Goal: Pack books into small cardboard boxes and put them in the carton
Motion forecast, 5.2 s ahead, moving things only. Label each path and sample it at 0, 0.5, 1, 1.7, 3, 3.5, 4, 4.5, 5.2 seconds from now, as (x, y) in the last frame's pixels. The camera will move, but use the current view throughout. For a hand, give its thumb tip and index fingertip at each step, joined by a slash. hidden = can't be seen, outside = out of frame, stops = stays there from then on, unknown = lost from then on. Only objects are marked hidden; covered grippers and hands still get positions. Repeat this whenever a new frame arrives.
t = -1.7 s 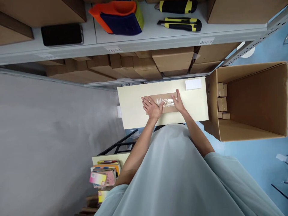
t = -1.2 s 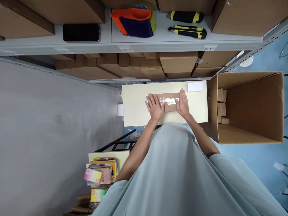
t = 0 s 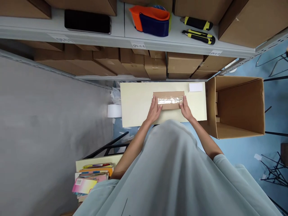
white shipping label: (196, 87) (196, 87) (196, 87) (196, 87) (196, 87) (196, 87) (195, 84) (194, 86) (186, 84)
left hand: (161, 105)/(155, 96) (153, 100)/(153, 97) (158, 105)/(157, 101) (158, 103)/(156, 101) unknown

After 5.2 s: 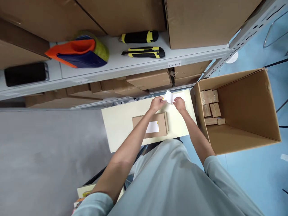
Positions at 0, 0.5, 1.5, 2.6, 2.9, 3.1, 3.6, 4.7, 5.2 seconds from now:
white shipping label: (167, 97) (166, 98) (147, 108) (133, 149) (125, 154) (122, 154) (117, 153) (126, 150) (136, 143)
label backing paper: hidden hidden hidden hidden hidden hidden hidden (118, 153) (125, 144)
right hand: (174, 103)/(173, 101) (174, 104)/(173, 101) (170, 105)/(172, 101) (136, 156)/(145, 145) (129, 161)/(138, 148) (124, 164)/(135, 148) (119, 161)/(131, 146) (124, 156)/(125, 158) (146, 146)/(149, 145)

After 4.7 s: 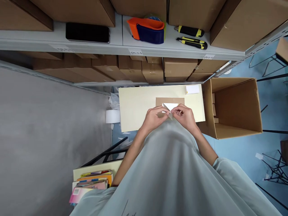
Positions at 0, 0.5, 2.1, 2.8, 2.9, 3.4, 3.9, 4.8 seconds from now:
white shipping label: (171, 108) (176, 106) (155, 107) (168, 105) (170, 106) (185, 100) (179, 100) (178, 108)
left hand: (167, 113)/(169, 115) (160, 108)/(161, 110) unknown
right hand: (172, 111)/(171, 113) (187, 107)/(186, 109) (158, 108)/(161, 108) (172, 103)/(173, 107) (176, 102)/(176, 106) (189, 99)/(188, 103) (189, 99)/(189, 101) (182, 107)/(182, 109)

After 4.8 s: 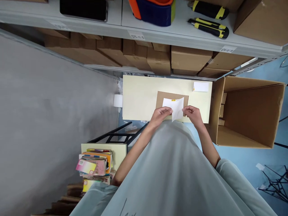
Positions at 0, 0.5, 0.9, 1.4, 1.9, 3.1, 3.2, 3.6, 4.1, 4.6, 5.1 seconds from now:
white shipping label: (177, 109) (175, 111) (171, 104) stops
left hand: (173, 110)/(172, 111) (172, 112)/(171, 115) (171, 108)/(170, 111) (171, 108)/(169, 112) (170, 108)/(169, 110) (168, 114)/(170, 104) (167, 113)/(168, 102) (171, 108)/(171, 98) (169, 108)/(170, 98) (164, 104)/(164, 94) (168, 108)/(168, 100)
right hand: (182, 109)/(183, 111) (179, 107)/(180, 109) (175, 100)/(175, 101) (175, 98)/(174, 100) (173, 99)/(174, 101) (175, 115)/(175, 106) (175, 115)/(176, 105) (173, 109)/(176, 100) (175, 109)/(178, 100) (180, 107)/(182, 99) (175, 109)/(177, 100)

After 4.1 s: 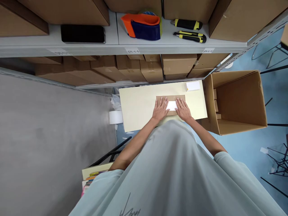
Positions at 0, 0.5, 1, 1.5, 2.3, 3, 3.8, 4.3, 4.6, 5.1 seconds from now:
small cardboard box: (171, 105) (171, 105) (171, 105) (169, 105) (156, 103) (158, 101) stops
white shipping label: (171, 106) (171, 106) (171, 106) (169, 106) (157, 103) stops
orange and blue tape dispenser: (142, 26) (142, 26) (142, 26) (142, 26) (142, 26) (143, 24) (153, 56) (169, 110) (170, 113) (166, 118)
left hand: (169, 109)/(168, 100) (164, 106)/(162, 97) (168, 109)/(167, 102) (156, 109)/(155, 104) (144, 100)/(138, 94) (138, 39)/(140, 16) (141, 75)/(130, 55) (157, 108)/(158, 104) (161, 109)/(163, 106) (159, 113)/(161, 111)
right hand: (175, 108)/(176, 100) (179, 106)/(179, 98) (175, 108)/(175, 101) (177, 105)/(183, 101) (165, 97)/(170, 90) (143, 31)/(145, 22) (153, 67)/(157, 62) (168, 116)/(170, 111) (170, 118)/(171, 114) (166, 124)/(168, 119)

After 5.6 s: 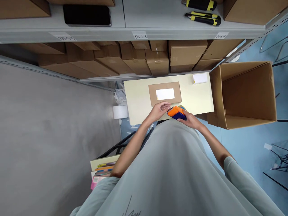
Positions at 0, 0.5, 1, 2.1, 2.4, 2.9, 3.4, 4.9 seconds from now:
small cardboard box: (165, 94) (165, 94) (165, 94) (165, 94) (165, 94) (165, 94) (163, 91) (178, 91)
white shipping label: (165, 94) (165, 94) (165, 94) (165, 94) (165, 94) (165, 94) (163, 92) (177, 91)
orange and blue tape dispenser: (177, 113) (183, 113) (189, 111) (195, 93) (196, 95) (195, 95) (195, 96) (186, 115)
left hand: (172, 107)/(172, 105) (180, 108)/(178, 108) (182, 108)/(181, 110) (170, 103)/(170, 103) (170, 104)/(170, 104) (169, 104)/(164, 104) (168, 95)/(171, 96) (176, 91)/(165, 89)
right hand: (177, 119)/(179, 116) (186, 118)/(187, 114) (191, 116)/(192, 111) (194, 98)/(197, 95) (195, 100)/(197, 96) (194, 100)/(197, 96) (194, 101)/(197, 97) (192, 116)/(189, 116)

